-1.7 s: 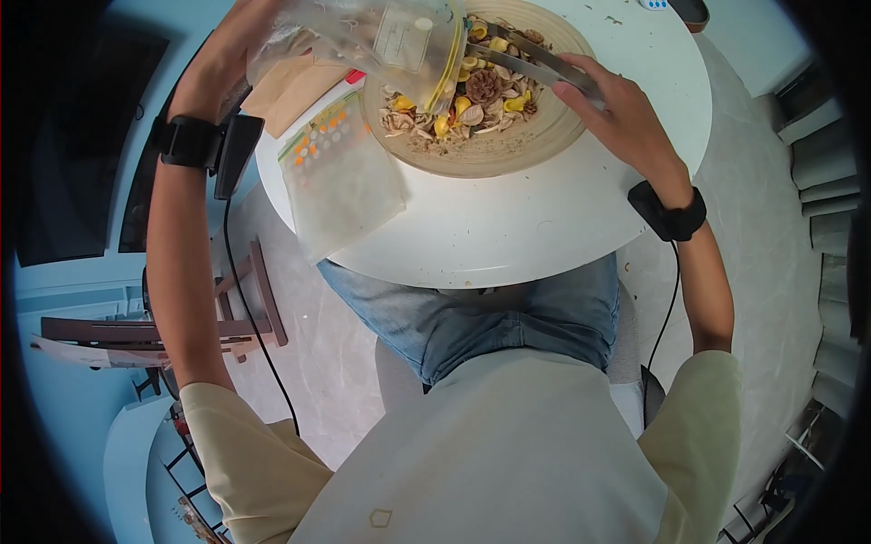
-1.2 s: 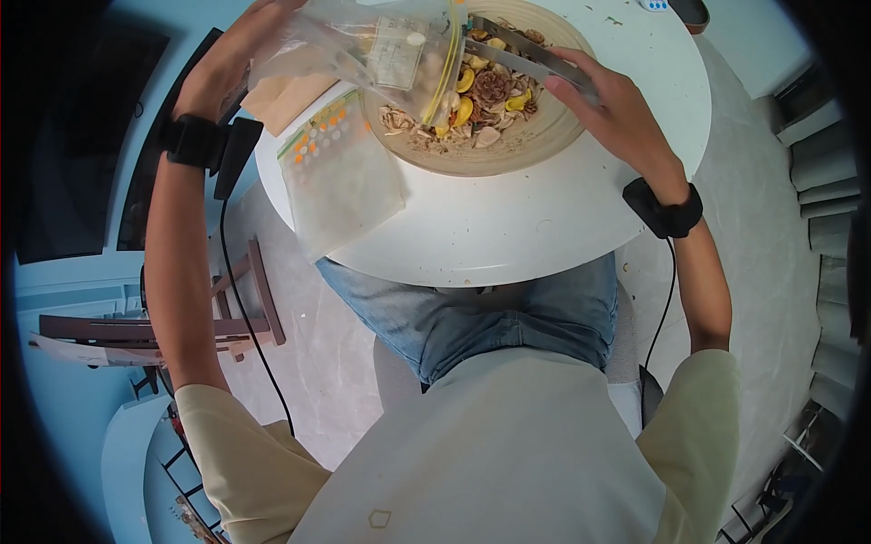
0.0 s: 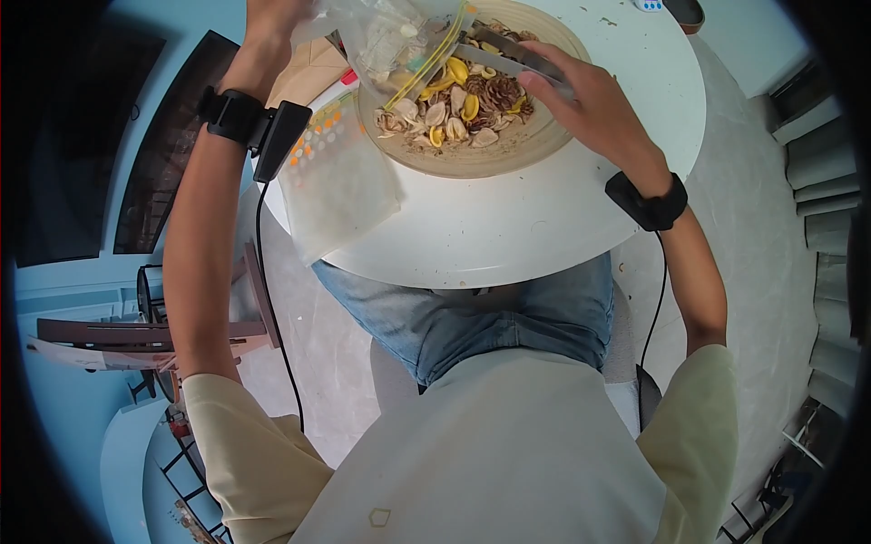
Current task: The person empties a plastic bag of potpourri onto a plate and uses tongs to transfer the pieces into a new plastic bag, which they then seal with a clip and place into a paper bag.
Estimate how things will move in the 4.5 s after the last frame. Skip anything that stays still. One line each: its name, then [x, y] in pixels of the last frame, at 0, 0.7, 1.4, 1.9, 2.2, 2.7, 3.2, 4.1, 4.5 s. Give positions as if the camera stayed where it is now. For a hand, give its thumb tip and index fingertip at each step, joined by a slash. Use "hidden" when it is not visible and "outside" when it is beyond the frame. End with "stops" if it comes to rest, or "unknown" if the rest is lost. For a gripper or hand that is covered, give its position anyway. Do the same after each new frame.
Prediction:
clear zip bag with yellow-green seal: hidden hidden hidden hidden hidden hidden [309, 46] [283, 150] [261, 193]
metal tongs: [510, 57] [503, 53] [494, 51] [477, 63] [467, 72] [454, 66] [456, 58] [492, 69] [643, 50]
right hand: [525, 78]/[527, 48] [529, 80]/[532, 46] [494, 74]/[492, 37] [481, 83]/[477, 44] [482, 91]/[480, 51] [474, 84]/[469, 45] [484, 81]/[487, 44] [523, 101]/[524, 56] [652, 72]/[667, 62]

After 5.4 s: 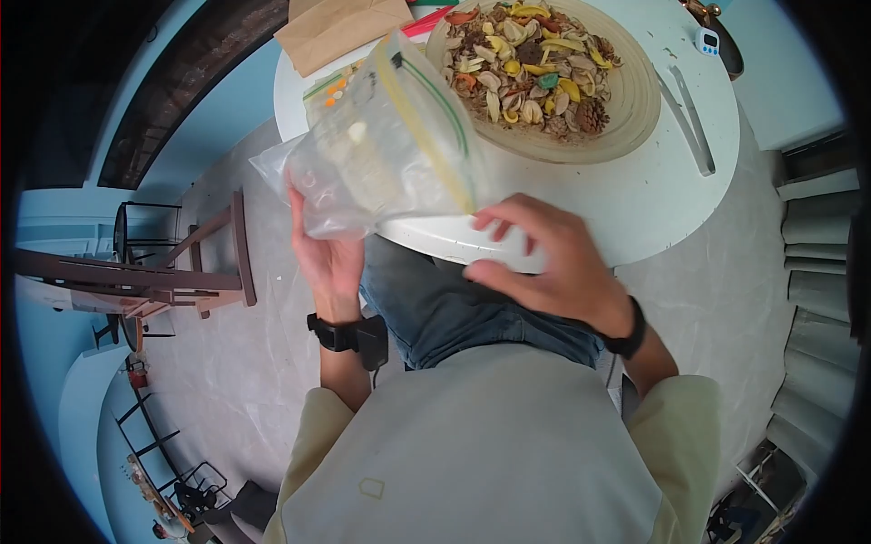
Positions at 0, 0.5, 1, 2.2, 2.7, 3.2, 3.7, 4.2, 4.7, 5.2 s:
clear zip bag with yellow-green seal: [378, 152] [401, 155] [413, 170] [445, 189] [432, 175] [393, 145] [408, 195] [369, 129] [377, 130] [382, 123]
left hand: [289, 195]/[303, 160] [305, 235]/[312, 206] [291, 238]/[311, 230] [364, 270]/[364, 251] [362, 264]/[362, 264] [338, 258]/[340, 256] [311, 239]/[322, 229] [324, 180]/[304, 167] [339, 197]/[331, 172] [323, 195]/[297, 187]
right hand: [482, 257]/[487, 214] [455, 144]/[448, 128] [507, 143]/[509, 111] [527, 98]/[512, 104] [512, 100]/[498, 89] [492, 176]/[486, 141] [491, 191]/[477, 157] [396, 163]/[392, 113] [417, 219]/[408, 170] [598, 212]/[614, 224]

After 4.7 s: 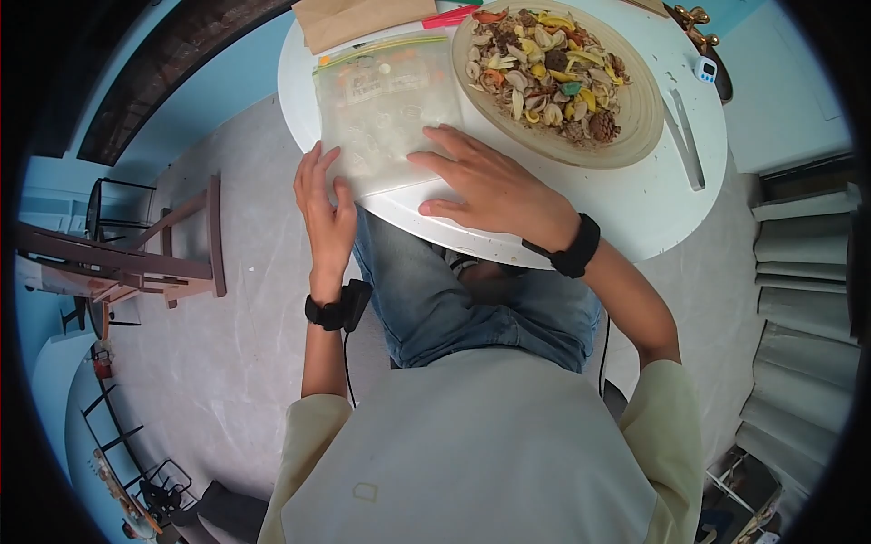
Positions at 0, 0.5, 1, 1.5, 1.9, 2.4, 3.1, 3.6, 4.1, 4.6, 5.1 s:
metal tongs: [685, 141] [685, 141] [685, 141] [685, 141] [685, 141] [685, 141] [685, 141] [695, 119] [566, 70] [626, 104] [651, 137]
left hand: [342, 179]/[337, 152] [329, 174]/[296, 166] [360, 168]/[315, 166] [355, 173]/[311, 168] [340, 182]/[299, 178] [445, 186]/[454, 155] [460, 183]/[458, 150] [456, 180]/[452, 145] [455, 181]/[450, 148] unknown
right hand: [430, 207]/[425, 157] [605, 215]/[618, 227] [651, 210]/[660, 240] [654, 209]/[663, 241] [655, 210]/[663, 239] [654, 212]/[663, 240] [675, 198]/[682, 202] [697, 144]/[709, 138] [603, 102]/[607, 68] [653, 151]/[662, 119] [667, 176]/[674, 153]

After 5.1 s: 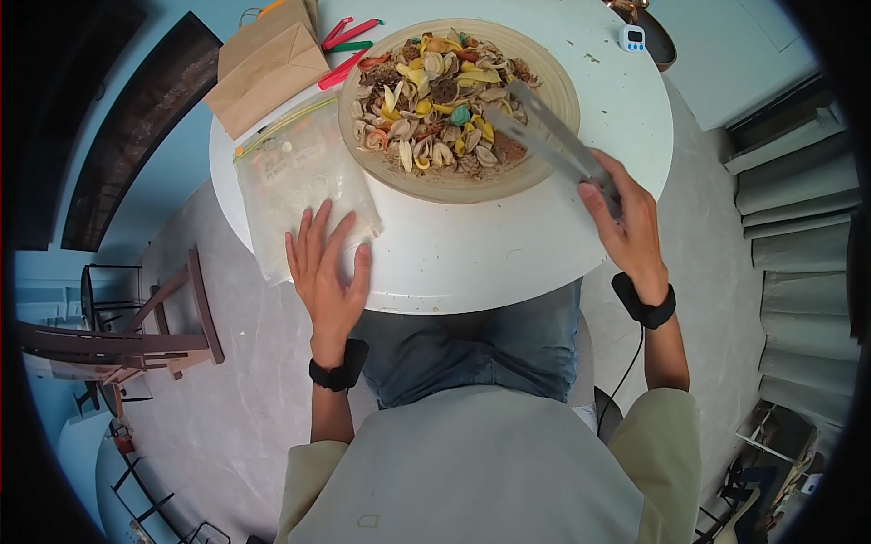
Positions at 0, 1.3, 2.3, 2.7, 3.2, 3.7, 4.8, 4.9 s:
clear zip bag with yellow-green seal: [302, 181] [307, 183] [351, 260] [356, 245] [308, 232] [304, 212] [310, 203] [303, 192]
metal tongs: [555, 144] [600, 121] [454, 226] [433, 227] [401, 240] [412, 208] [547, 148] [500, 143]
brown pine cone: [510, 144] [510, 144] [510, 144] [510, 144] [510, 144] [510, 144] [482, 115] [425, 113]
left hand: [360, 246]/[353, 218] [273, 122]/[267, 124] [349, 264]/[336, 246] [310, 270]/[297, 256] [384, 302]/[384, 202] [331, 239]/[286, 179] [331, 209]/[284, 141] [325, 198]/[278, 132]
right hand: [580, 186]/[588, 153] [609, 158]/[609, 146] [500, 247]/[488, 208] [466, 247]/[464, 218] [397, 263]/[392, 222] [448, 236]/[458, 201] [564, 177]/[578, 150] [522, 167]/[539, 140]

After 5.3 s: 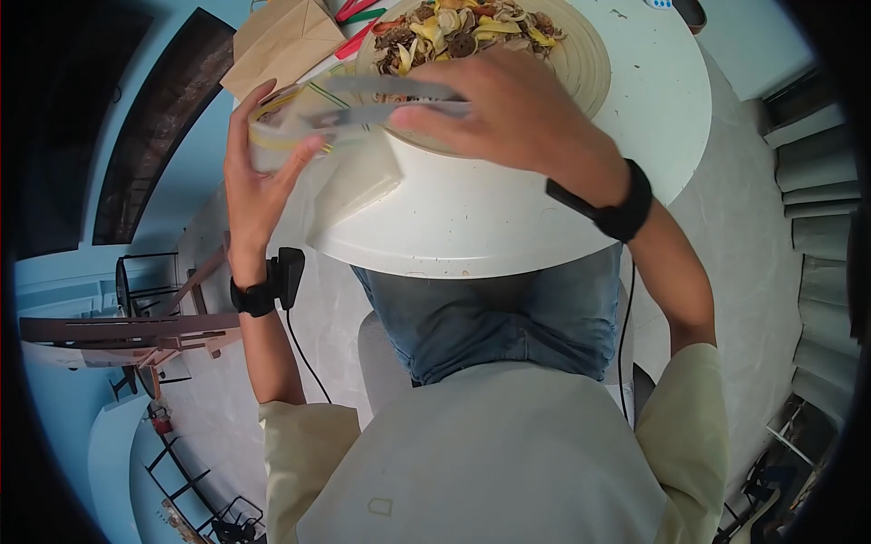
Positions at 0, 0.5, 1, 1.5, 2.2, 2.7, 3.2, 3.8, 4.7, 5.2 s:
clear zip bag with yellow-green seal: [306, 147] [327, 172] [315, 143] [309, 119] [331, 110] [333, 111] [336, 114] [337, 112] [340, 112] [314, 115]
metal tongs: [388, 101] [489, 56] [481, 28] [442, 31] [502, 14] [488, 50] [484, 51] [451, 33] [430, 60] [461, 45]
dark round seed pod: [461, 44] [461, 44] [461, 44] [461, 44] [461, 44] [461, 44] [435, 41] [360, 96] [365, 95] [347, 88]
left hand: [320, 138]/[272, 85] [370, 180]/[360, 125] [303, 136]/[284, 134] [296, 116]/[275, 107] [322, 107]/[301, 102] [325, 108]/[303, 106] [331, 110]/[307, 105] [323, 104]/[302, 98] [331, 104]/[311, 98] [282, 104]/[261, 100]
right hand: [408, 124]/[436, 98] [506, 84]/[531, 60] [496, 52]/[522, 33] [458, 40]/[484, 26] [505, 40]/[533, 18] [506, 72]/[531, 46] [500, 71]/[519, 54] [473, 56]/[504, 47] [449, 80]/[465, 67] [478, 70]/[500, 43]

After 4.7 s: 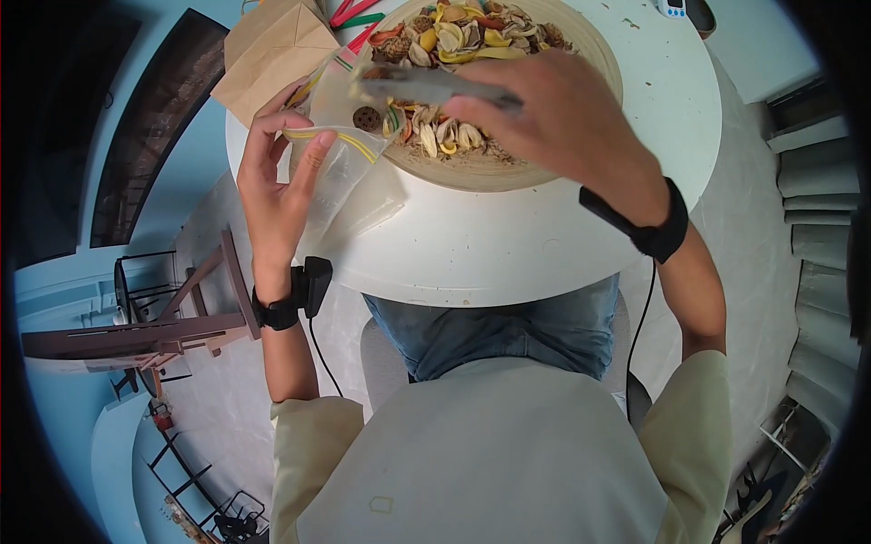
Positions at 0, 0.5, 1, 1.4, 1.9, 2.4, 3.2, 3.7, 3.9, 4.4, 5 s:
clear zip bag with yellow-green seal: [340, 143] [312, 146] [302, 158] [207, 143] [297, 178] [324, 172] [329, 175] [336, 182] stops
metal tongs: [438, 88] [473, 70] [480, 86] [487, 85] [491, 94] [554, 145] [526, 130] [484, 129] [476, 120] [433, 122] [478, 142]
dark round seed pod: [366, 118] [347, 111] hidden hidden hidden hidden hidden hidden hidden hidden hidden
left hand: [330, 134]/[307, 127] [276, 135]/[253, 132] [264, 165]/[262, 155] [131, 201]/[131, 187] [263, 178]/[259, 168] [314, 164]/[309, 155] [330, 168]/[322, 156] [339, 173]/[334, 159] [335, 164]/[331, 151] [342, 157]/[336, 144] [341, 156]/[333, 145]
right hand: [460, 114]/[476, 94] [492, 103]/[515, 66] [499, 116]/[520, 84] [504, 119]/[528, 83] [512, 130]/[535, 90] [572, 183]/[588, 138] [546, 157]/[558, 121] [511, 153]/[524, 120] [502, 142]/[512, 113] [461, 145]/[475, 122] [501, 163]/[518, 132]

